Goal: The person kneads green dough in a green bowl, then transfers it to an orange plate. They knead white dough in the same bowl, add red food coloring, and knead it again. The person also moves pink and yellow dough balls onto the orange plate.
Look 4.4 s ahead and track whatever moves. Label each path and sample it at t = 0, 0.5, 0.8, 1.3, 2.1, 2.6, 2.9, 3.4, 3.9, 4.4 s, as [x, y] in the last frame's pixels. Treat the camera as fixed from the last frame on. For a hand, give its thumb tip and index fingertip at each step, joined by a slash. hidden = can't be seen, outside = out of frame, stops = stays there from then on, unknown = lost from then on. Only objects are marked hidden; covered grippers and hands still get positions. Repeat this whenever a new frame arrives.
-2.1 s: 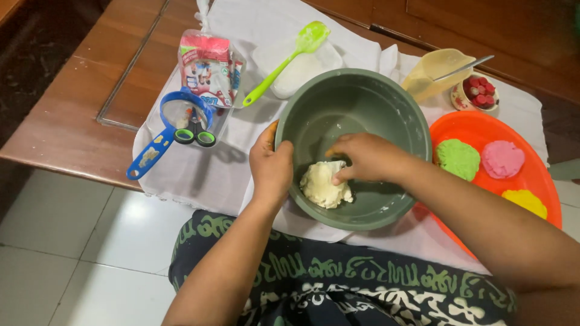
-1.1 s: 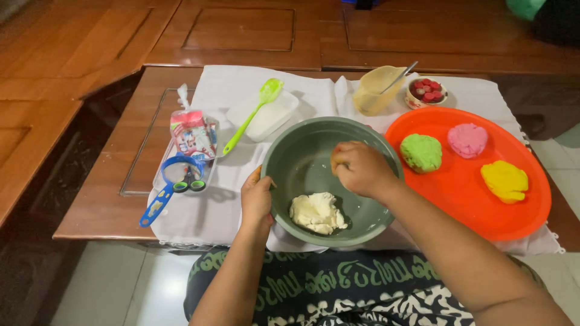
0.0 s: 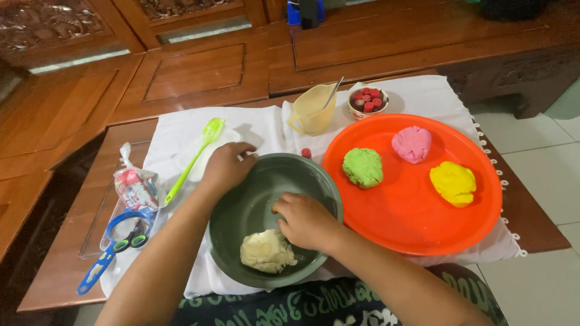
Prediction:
small red-capped food coloring bottle: [306, 154] [308, 153] [308, 152] [296, 143] [275, 208] [279, 204] [279, 216] [267, 227] stops
left hand: [254, 157]/[255, 150] [310, 159]/[300, 152] [308, 162]/[306, 153] [294, 137]/[293, 134] [271, 212]/[263, 206] [271, 210]/[264, 204] [270, 222]/[261, 217] [255, 240]/[259, 228] [255, 244]/[259, 230] [254, 245]/[259, 232]
right hand: [281, 217]/[275, 210] [284, 226]/[293, 232] [287, 234]/[291, 232] [271, 226]/[287, 228] [272, 223]/[272, 205] [275, 216]/[277, 198] [272, 226]/[270, 211] [278, 227]/[271, 221] [284, 225]/[273, 218] [283, 223]/[272, 219]

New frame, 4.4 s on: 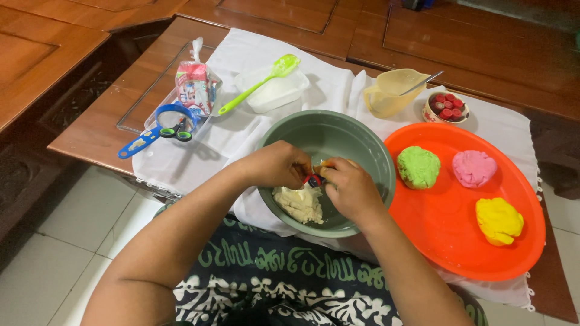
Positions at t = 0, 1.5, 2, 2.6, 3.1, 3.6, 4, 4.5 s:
small red-capped food coloring bottle: [314, 180] [312, 182] [312, 182] [312, 182] [312, 182] [312, 182] [317, 172] [331, 169]
left hand: [301, 188]/[308, 178] [298, 188]/[307, 179] [298, 188]/[306, 179] [297, 187]/[307, 179] [298, 188]/[308, 178] [298, 188]/[307, 179] [308, 168]/[313, 167] [327, 166]/[321, 160]

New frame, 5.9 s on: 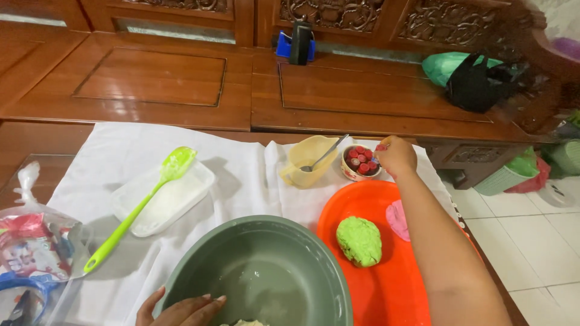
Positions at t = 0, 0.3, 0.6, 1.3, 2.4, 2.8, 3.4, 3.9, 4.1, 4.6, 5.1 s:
green plastic bowl: [256, 283] [256, 283] [256, 283] [256, 283] [282, 310] [283, 304] [283, 312] [276, 300] [275, 305] stops
white dough lump: [246, 323] [246, 323] [246, 323] [246, 323] outside outside outside outside outside outside hidden
left hand: [199, 309]/[220, 296] [199, 310]/[217, 298] [228, 322]/[216, 304] [184, 316]/[170, 299] [188, 298]/[190, 289] [190, 299]/[190, 290] [187, 305]/[189, 296] [179, 298]/[180, 291] [176, 301]/[178, 291] stops
right hand: [378, 155]/[380, 148] [375, 152]/[372, 158] [373, 149]/[379, 145] [224, 325]/[234, 307] outside outside outside outside outside outside outside

